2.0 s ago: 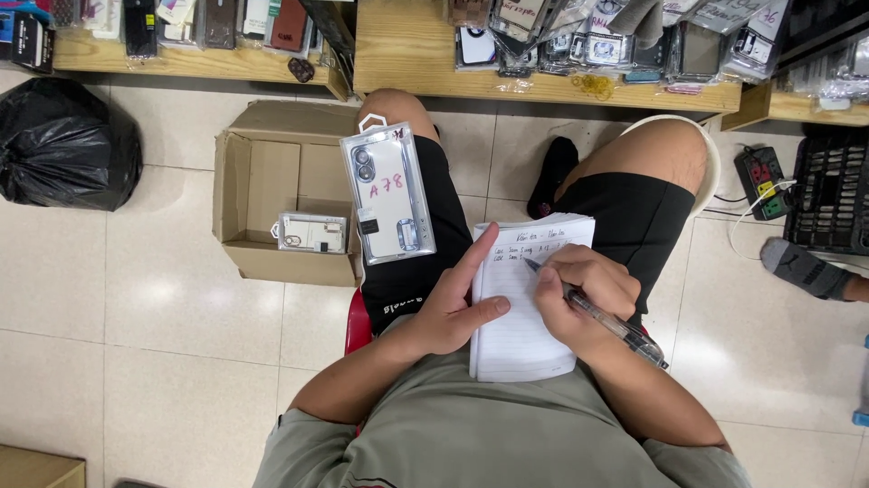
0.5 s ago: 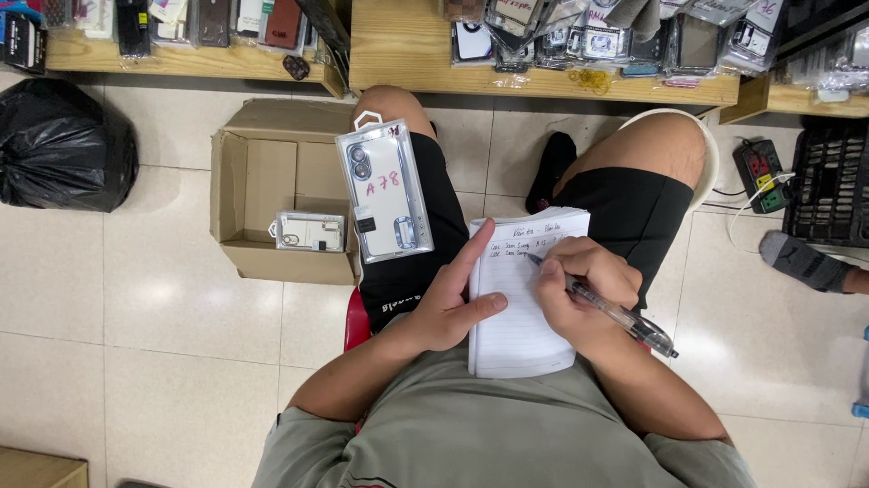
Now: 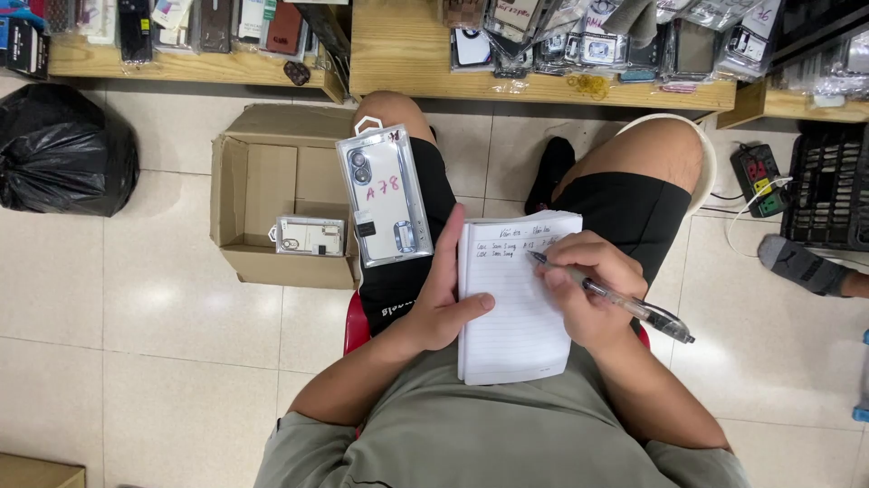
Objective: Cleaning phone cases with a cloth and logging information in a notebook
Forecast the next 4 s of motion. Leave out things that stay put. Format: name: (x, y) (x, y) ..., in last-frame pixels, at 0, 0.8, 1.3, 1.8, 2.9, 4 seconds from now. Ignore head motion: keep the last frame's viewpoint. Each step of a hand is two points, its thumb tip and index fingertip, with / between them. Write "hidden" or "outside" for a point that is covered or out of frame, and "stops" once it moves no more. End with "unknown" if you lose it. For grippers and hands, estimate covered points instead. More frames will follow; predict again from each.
black and clear pen: (614, 297) (599, 307) (603, 308) (605, 312) (620, 309) (618, 299)
left hand: (490, 298)/(463, 207) (491, 307)/(504, 253) stops
right hand: (556, 263)/(554, 268) (537, 261)/(546, 280) (539, 261)/(550, 283) (545, 259)/(553, 284) (559, 255)/(566, 279) (556, 254)/(563, 276)

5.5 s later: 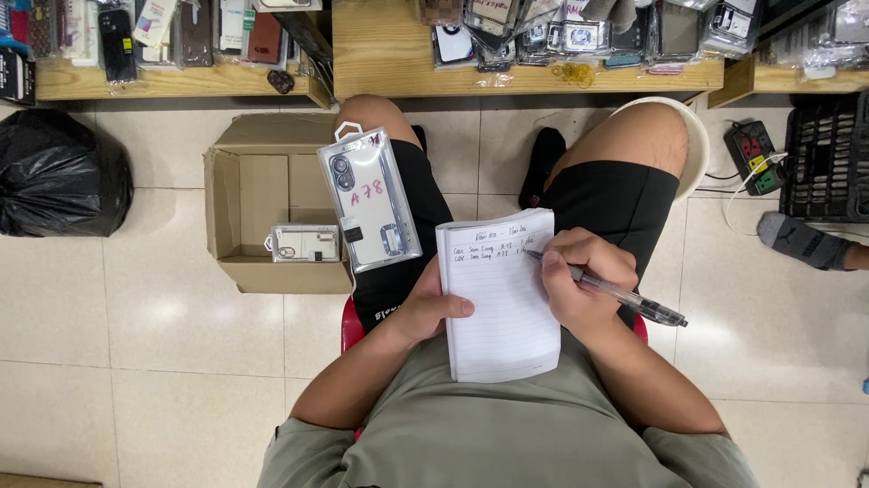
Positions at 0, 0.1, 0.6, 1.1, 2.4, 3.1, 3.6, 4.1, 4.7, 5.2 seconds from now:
white lined notebook: (500, 298) (500, 298) (499, 296) (500, 299) (495, 262) (533, 158) (675, 68) (580, 56) (574, 55) (584, 39)
black and clear pen: (608, 289) (610, 289) (610, 286) (617, 284) (578, 252) (609, 208) hidden hidden hidden (584, 36)
left hand: (477, 309)/(484, 252) (477, 309)/(484, 252) (478, 309)/(484, 251) (479, 310)/(485, 251) (477, 250)/(468, 207) (479, 199)/(467, 162) (517, 250)/(523, 245) (513, 247)/(518, 245) (512, 245)/(518, 243) (516, 246)/(529, 235)
right hand: (544, 245)/(556, 273) (546, 245)/(558, 274) (548, 243)/(559, 273) (552, 242)/(562, 271) (550, 213)/(557, 238) (572, 175)/(586, 153) (690, 81)/(698, 80) (598, 51)/(610, 49) (591, 39)/(607, 32) (586, 69)/(589, 62)

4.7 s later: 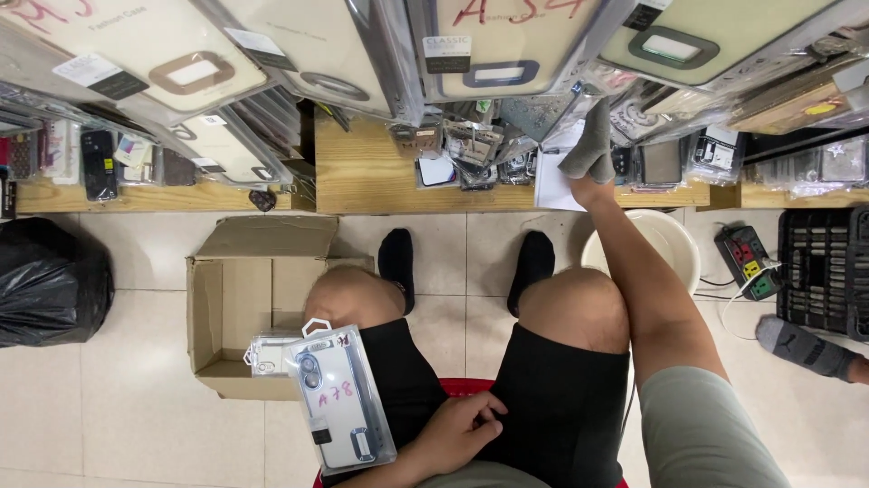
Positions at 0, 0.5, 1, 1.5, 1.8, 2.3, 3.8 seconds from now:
boxed phone case marked A78: (339, 399) (339, 399) (358, 388) (339, 379) (329, 365) (324, 364) (340, 367)
left hand: (499, 423)/(506, 414) (501, 464)/(515, 450) (329, 380)/(298, 350) (312, 370)/(271, 350) (295, 354)/(273, 334) (292, 351)/(273, 329) (300, 358)/(277, 338)
right hand: (576, 164)/(592, 156) (572, 206)/(575, 194) (634, 274)/(613, 256) (633, 279)/(614, 264) (584, 298)/(587, 288) (554, 257)/(563, 254) (590, 175)/(599, 171)

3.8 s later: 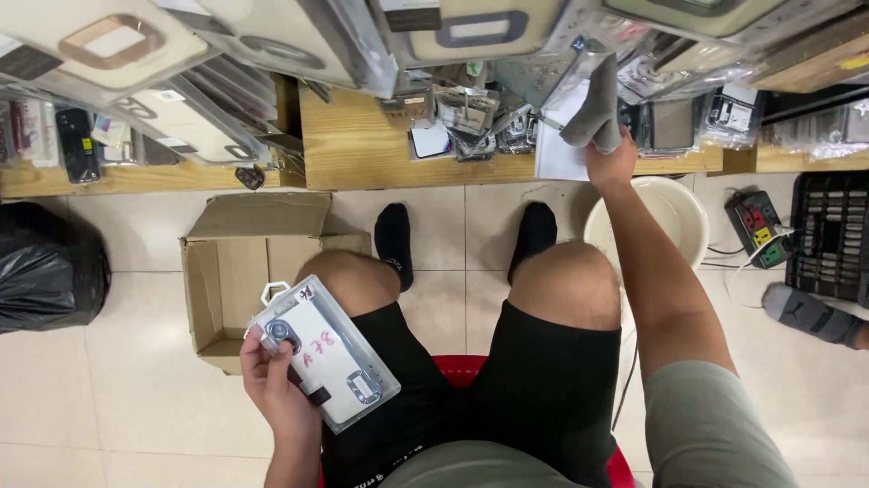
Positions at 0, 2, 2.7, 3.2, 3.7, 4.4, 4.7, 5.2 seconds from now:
boxed phone case marked A78: (327, 352) (286, 285) stops
stack of plastic-wrapped phone cases, brown one in front: (409, 104) (409, 104) (409, 104) hidden hidden (393, 133) (391, 139) (394, 146)
left hand: (286, 345)/(262, 326) (326, 274)/(313, 260) (355, 172)/(340, 147) (376, 53)/(380, 54) (363, 47)/(364, 43) (358, 67)/(364, 64) (351, 72)/(366, 71) (345, 93)/(368, 96)

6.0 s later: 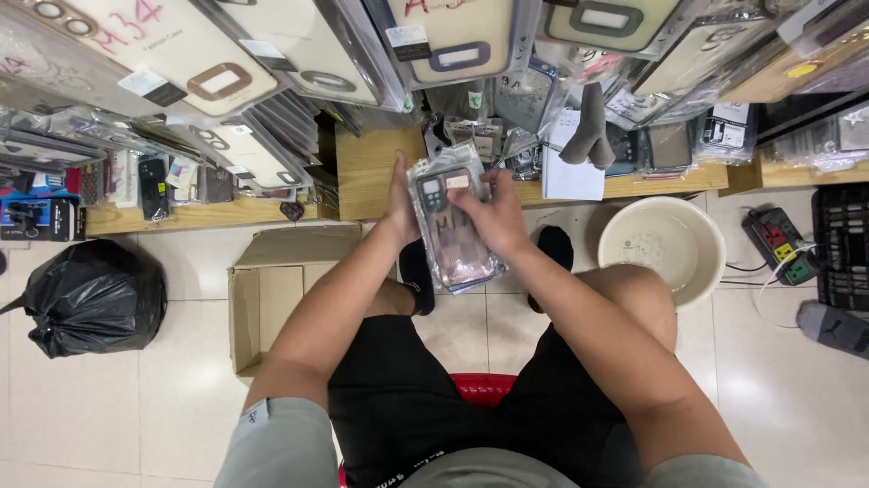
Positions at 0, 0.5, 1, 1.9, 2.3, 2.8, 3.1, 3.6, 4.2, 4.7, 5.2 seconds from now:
stack of plastic-wrapped phone cases, brown one in front: (456, 222) (479, 279) (455, 294) (458, 250) (455, 237) (456, 239) (454, 265) stops
gray cleaning cloth: (589, 134) (589, 134) (589, 134) (589, 134) (589, 134) (589, 134) (589, 134) (589, 131) (489, 197) (467, 182) (466, 197)
left hand: (396, 147)/(442, 167) (475, 221)/(435, 179) (463, 225)/(441, 204) (467, 243)/(451, 231) (466, 238)/(441, 230) (460, 243)/(440, 241) (484, 215)/(484, 217) (485, 219)/(486, 223) (512, 231)/(483, 169) (465, 192)/(458, 163) (442, 180)/(450, 172)
right hand: (442, 194)/(479, 179) (466, 204)/(483, 189) (453, 232)/(479, 216) (598, 289)/(607, 271) (584, 273)/(590, 269) (580, 265)/(587, 270) (589, 203)/(593, 194) (613, 124)/(610, 126) (514, 183)/(502, 146) (473, 213)/(461, 174) (488, 193)/(494, 186)

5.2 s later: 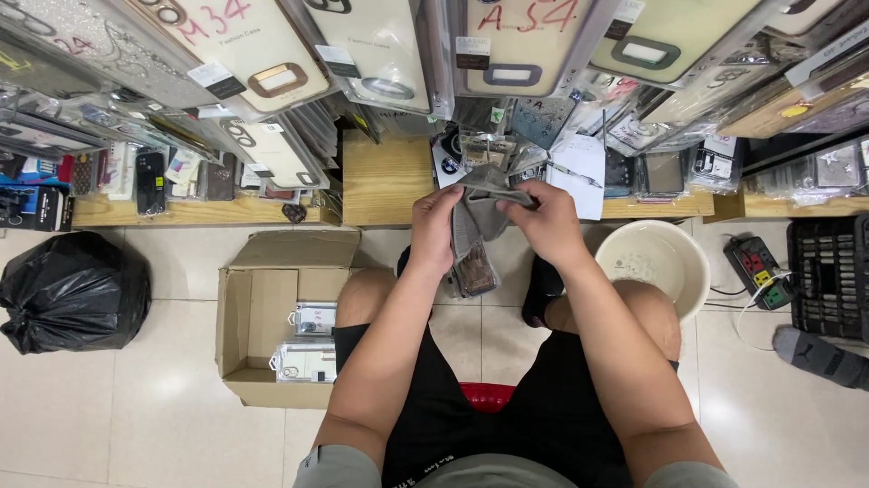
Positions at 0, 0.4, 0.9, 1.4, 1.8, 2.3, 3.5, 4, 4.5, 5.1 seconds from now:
gray cleaning cloth: (482, 206) (500, 205) (512, 211) (531, 230) (529, 220) (521, 230) (473, 216) (465, 215) (447, 195) (463, 189)
left hand: (459, 188)/(467, 181) (447, 190)/(450, 190) (462, 236)/(469, 215) (520, 257)/(504, 226) (520, 231)/(499, 226) (510, 220)/(491, 219) (473, 200)/(472, 182) (449, 183)/(449, 181) (377, 167)/(368, 158) (373, 158)/(365, 153)
right hand: (504, 203)/(509, 197) (549, 176)/(560, 163) (545, 190)/(556, 187) (513, 221)/(521, 212) (526, 202)/(528, 209) (510, 225)/(509, 222) (469, 232)/(489, 207) (493, 219)/(489, 213) (528, 211)/(525, 207) (562, 177)/(555, 172)

